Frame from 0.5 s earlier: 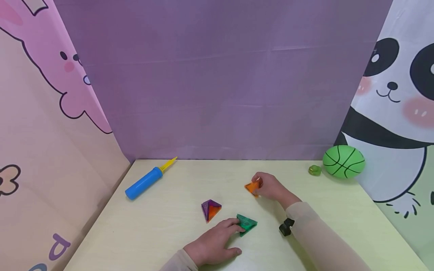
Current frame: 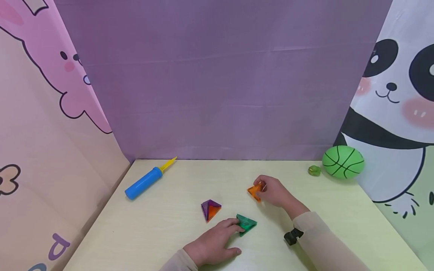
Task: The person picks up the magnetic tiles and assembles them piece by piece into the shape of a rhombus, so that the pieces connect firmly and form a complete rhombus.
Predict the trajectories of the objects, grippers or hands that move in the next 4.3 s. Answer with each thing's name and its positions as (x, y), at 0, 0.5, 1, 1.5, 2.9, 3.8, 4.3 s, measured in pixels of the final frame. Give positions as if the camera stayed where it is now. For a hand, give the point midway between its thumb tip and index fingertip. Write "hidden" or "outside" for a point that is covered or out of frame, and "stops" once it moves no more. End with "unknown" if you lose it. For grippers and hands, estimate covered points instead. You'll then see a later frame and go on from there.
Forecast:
orange triangular magnetic tile: (256, 192) (259, 200) (262, 208) (264, 215) (255, 228) (252, 231) (252, 230)
right hand: (262, 188) (265, 195) (268, 204) (272, 210) (266, 222) (262, 224) (262, 223)

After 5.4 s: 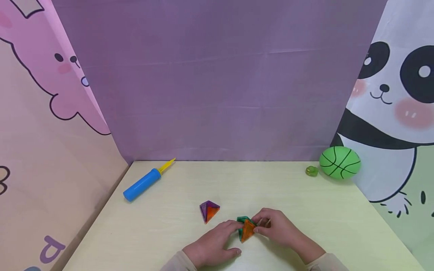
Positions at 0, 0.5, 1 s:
left hand: (250, 234) (250, 234) (246, 226)

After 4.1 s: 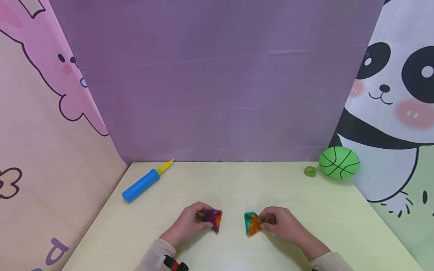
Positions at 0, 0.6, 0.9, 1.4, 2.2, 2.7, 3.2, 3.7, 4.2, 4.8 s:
orange triangular magnetic tile: (254, 226) (252, 229) (252, 230) (251, 231) (249, 233) (249, 234) (248, 234) (247, 234) (247, 233) (244, 229)
green magnetic tile piece: (248, 219) (246, 222) (246, 223) (244, 224) (243, 226) (242, 226) (242, 226) (241, 225) (242, 223) (244, 220)
purple and orange magnetic tile pyramid: (214, 219) (221, 225) (224, 227) (226, 228) (228, 230) stops
left hand: (222, 214) (228, 219) (231, 221) (232, 223) stops

